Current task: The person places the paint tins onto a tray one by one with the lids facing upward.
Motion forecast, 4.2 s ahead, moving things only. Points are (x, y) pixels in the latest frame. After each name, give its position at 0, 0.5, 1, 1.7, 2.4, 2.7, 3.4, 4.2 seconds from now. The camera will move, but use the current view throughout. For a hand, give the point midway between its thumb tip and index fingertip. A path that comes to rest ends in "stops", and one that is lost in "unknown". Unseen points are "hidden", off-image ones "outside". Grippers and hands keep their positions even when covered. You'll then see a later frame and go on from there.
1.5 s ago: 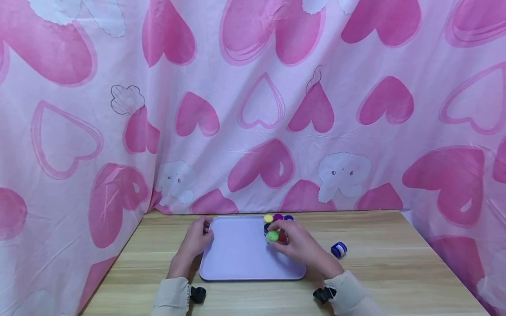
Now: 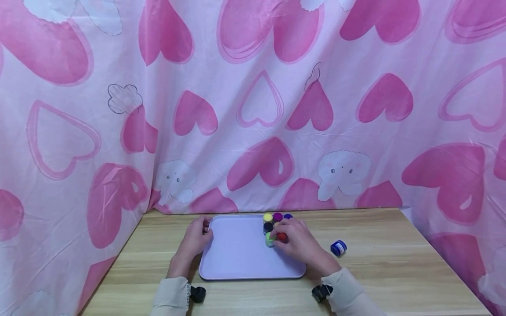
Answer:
paint tin with blue lid: (338, 248) (338, 248) (338, 248) (338, 248) (338, 249) (338, 249) (334, 244) (315, 245)
right hand: (273, 244) (279, 232) (296, 228) (326, 232) (343, 246) (341, 249) (336, 247) (313, 245)

